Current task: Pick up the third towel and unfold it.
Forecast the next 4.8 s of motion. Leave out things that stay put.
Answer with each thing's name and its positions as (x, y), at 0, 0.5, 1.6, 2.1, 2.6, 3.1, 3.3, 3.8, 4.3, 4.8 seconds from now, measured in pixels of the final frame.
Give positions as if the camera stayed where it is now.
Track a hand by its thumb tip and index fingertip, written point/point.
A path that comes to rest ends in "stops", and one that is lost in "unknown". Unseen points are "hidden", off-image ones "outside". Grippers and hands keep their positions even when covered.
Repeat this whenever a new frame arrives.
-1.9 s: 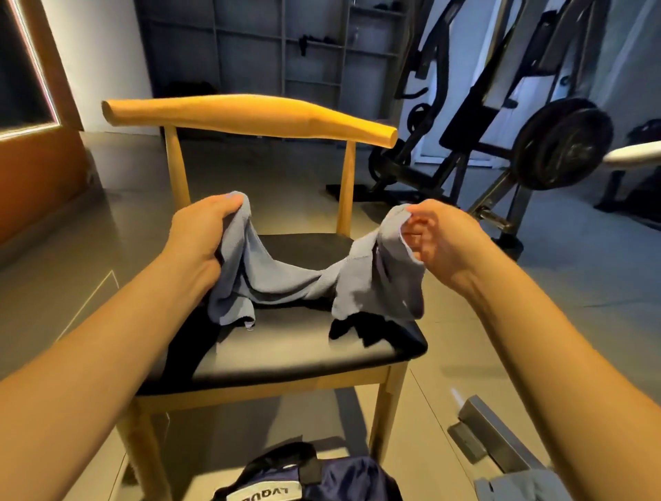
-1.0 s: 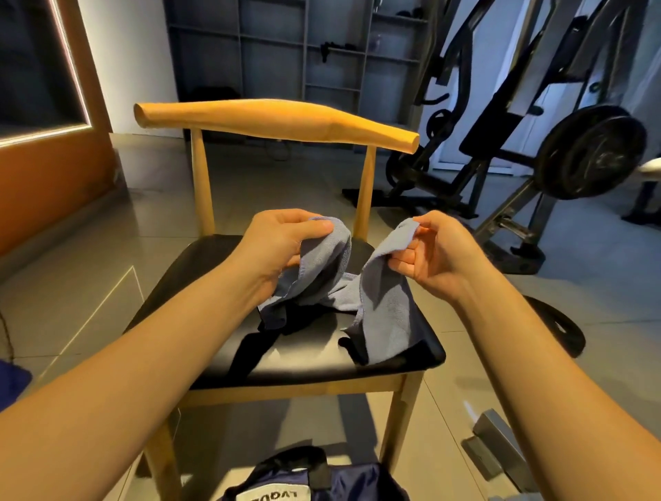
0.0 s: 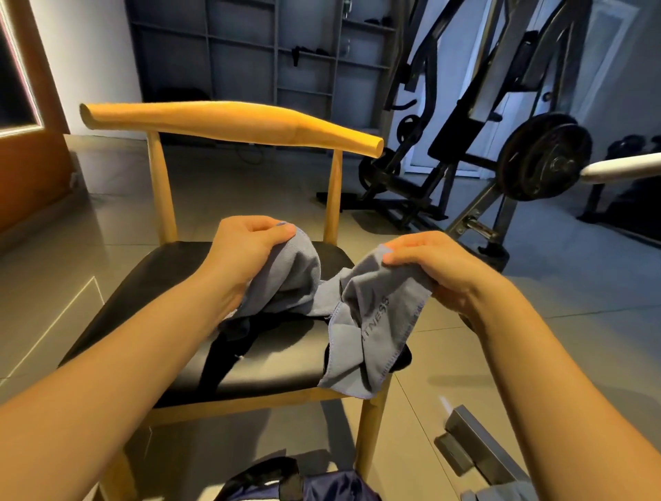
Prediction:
blue-grey towel: (336, 294) (325, 289) (310, 293) (310, 303) (310, 305) (325, 304) (339, 303) (347, 295) (355, 318) (365, 346)
left hand: (289, 226)/(295, 229) (240, 161)/(251, 160) (305, 243)/(309, 245) (321, 256)/(324, 255) (323, 242)/(324, 248) (323, 279)/(322, 276) (305, 299)/(309, 299) (304, 284)/(311, 281) (277, 293)/(287, 298) (345, 323)/(340, 334)
right hand: (381, 258)/(377, 263) (422, 192)/(410, 182) (353, 269)/(335, 247) (331, 245)/(326, 252) (334, 248)/(324, 245) (359, 249)/(355, 251) (377, 253)/(370, 255) (419, 246)/(413, 239) (460, 293)/(470, 286) (427, 307)/(429, 322)

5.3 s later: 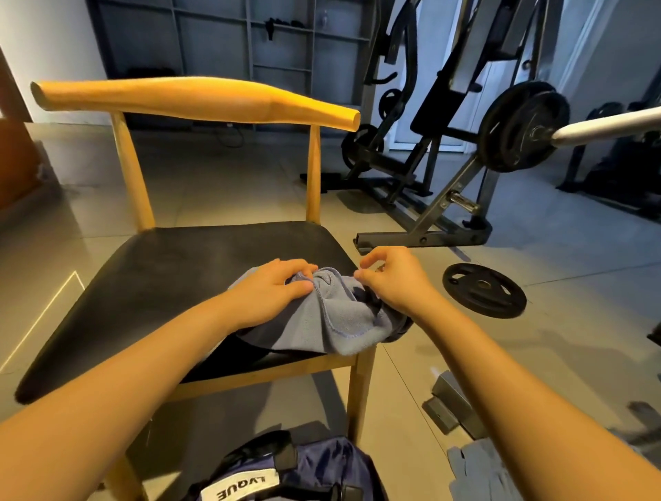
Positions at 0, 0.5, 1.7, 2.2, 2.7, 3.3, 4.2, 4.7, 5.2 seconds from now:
blue-grey towel: (322, 315) (320, 319) (303, 275) (304, 277) (295, 279) (294, 276) (291, 266) (283, 262) (226, 170)
left hand: (314, 284)/(311, 294) (307, 288)/(302, 301) (283, 221)/(279, 225) (280, 217)/(292, 217) (286, 218)/(287, 214) (283, 209)/(281, 212) (194, 193)/(194, 185) (173, 189)/(177, 178) (39, 42)/(54, 27)
right hand: (354, 270)/(358, 269) (355, 278)/(351, 283) (369, 210)/(365, 215) (314, 208)/(309, 201) (308, 207)/(306, 212) (313, 200)/(310, 202) (387, 230)/(373, 218) (380, 207)/(382, 206) (379, 95)/(366, 102)

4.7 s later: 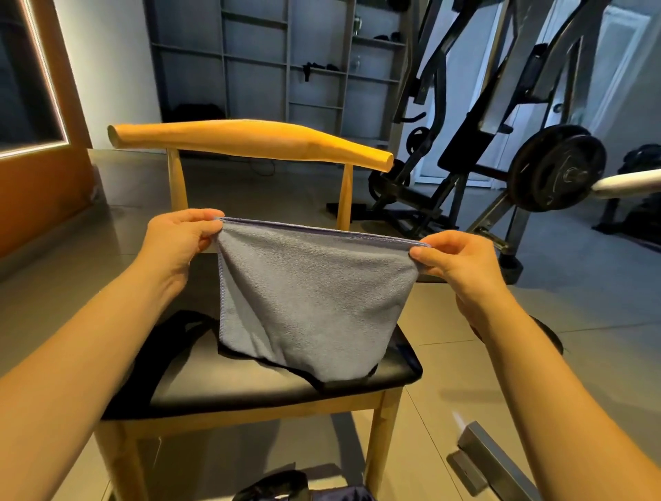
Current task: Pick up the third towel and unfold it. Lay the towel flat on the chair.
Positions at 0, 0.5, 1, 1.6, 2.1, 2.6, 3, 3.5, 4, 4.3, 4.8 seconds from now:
blue-grey towel: (315, 297) (276, 215) (260, 250) (271, 316) (267, 353) (258, 331) (248, 319) stops
left hand: (219, 223)/(224, 213) (133, 105)/(147, 95) (96, 127)/(115, 122) (129, 155)/(132, 152) (196, 256)/(205, 259) (209, 261)/(207, 259) (207, 326)/(179, 340) (179, 327)/(167, 344) (194, 325)/(174, 340) (183, 326)/(173, 332) (185, 335)/(140, 358)
right hand: (412, 250)/(415, 249) (422, 156)/(409, 161) (404, 137)/(390, 145) (394, 165)/(394, 160) (347, 250)/(344, 249) (326, 262)/(333, 252) (296, 309)/(296, 312) (294, 327)/(295, 326) (289, 322)/(288, 320) (290, 321)/(289, 320) (285, 330)/(286, 326)

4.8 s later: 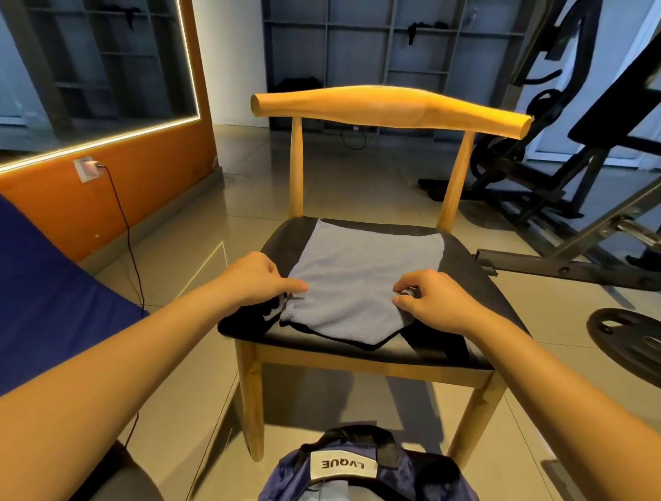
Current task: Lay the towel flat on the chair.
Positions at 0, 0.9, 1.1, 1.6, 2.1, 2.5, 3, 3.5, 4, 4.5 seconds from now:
blue-grey towel: (359, 281) (353, 278) (353, 278) (362, 265) (375, 273) (367, 272) (367, 273) (374, 280) stops
left hand: (307, 283)/(274, 296) (274, 286)/(281, 278) (265, 283)/(273, 267) (403, 322)/(386, 311) (364, 276)/(365, 286) (354, 277)/(360, 284) (358, 271)/(364, 279) (366, 280)/(359, 293) (354, 295)/(364, 300) (361, 301)/(363, 303)
right hand: (393, 294)/(392, 290) (379, 302)/(380, 296) (380, 303)/(379, 297) (441, 291)/(434, 299) (433, 291)/(425, 291) (406, 284)/(396, 283) (402, 283)/(403, 286) (428, 296)/(424, 293) (478, 325)/(480, 329) (438, 315)/(449, 327)

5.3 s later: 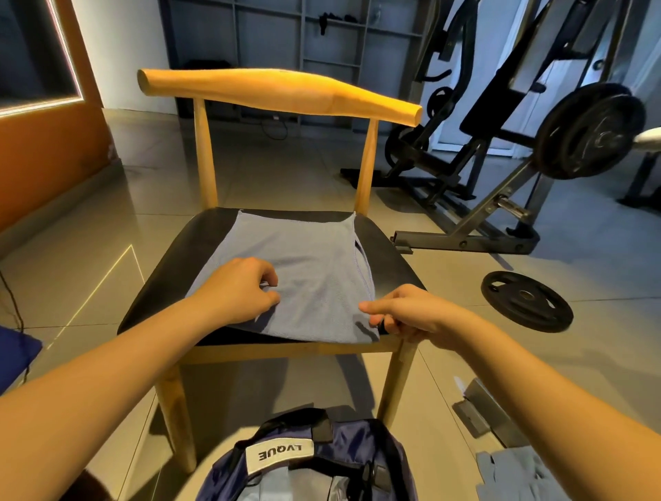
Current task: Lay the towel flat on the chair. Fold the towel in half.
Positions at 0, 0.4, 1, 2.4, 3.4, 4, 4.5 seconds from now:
blue-grey towel: (297, 275) (297, 274) (298, 280) (303, 301) (301, 275) (298, 262) (299, 261)
left hand: (280, 289)/(277, 283) (279, 277)/(277, 274) (224, 264)/(215, 270) (260, 219)/(254, 222) (237, 206)/(238, 206) (240, 257)/(221, 259) (223, 255)/(211, 251)
right hand: (357, 308)/(372, 328) (360, 322)/(380, 336) (381, 344)/(385, 352) (372, 230)/(378, 232) (357, 215)/(358, 208) (372, 270)/(385, 275) (393, 296)/(397, 300)

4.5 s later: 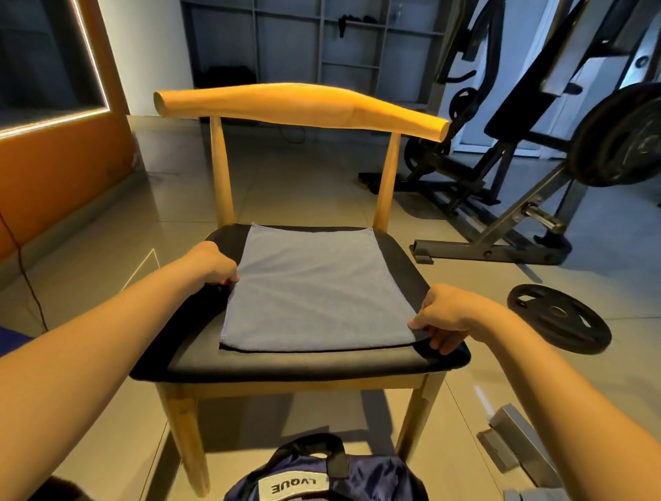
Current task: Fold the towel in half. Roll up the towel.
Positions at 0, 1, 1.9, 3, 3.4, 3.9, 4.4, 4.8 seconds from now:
blue-grey towel: (315, 288) (325, 298) (331, 303) (326, 312) (326, 310) (323, 309) (317, 269) (315, 277)
left hand: (237, 279)/(225, 277) (255, 358)/(255, 354) (249, 241)/(250, 245) (257, 274)/(250, 278) (260, 279)/(246, 290) (262, 288)/(243, 291) (269, 220)/(263, 196) (370, 351)/(346, 323)
right hand: (416, 329)/(420, 332) (442, 346)/(429, 340) (429, 252)/(420, 256) (398, 275)/(401, 284) (404, 282)/(413, 292) (388, 289)/(399, 291) (373, 300)/(374, 291) (384, 299)/(380, 302)

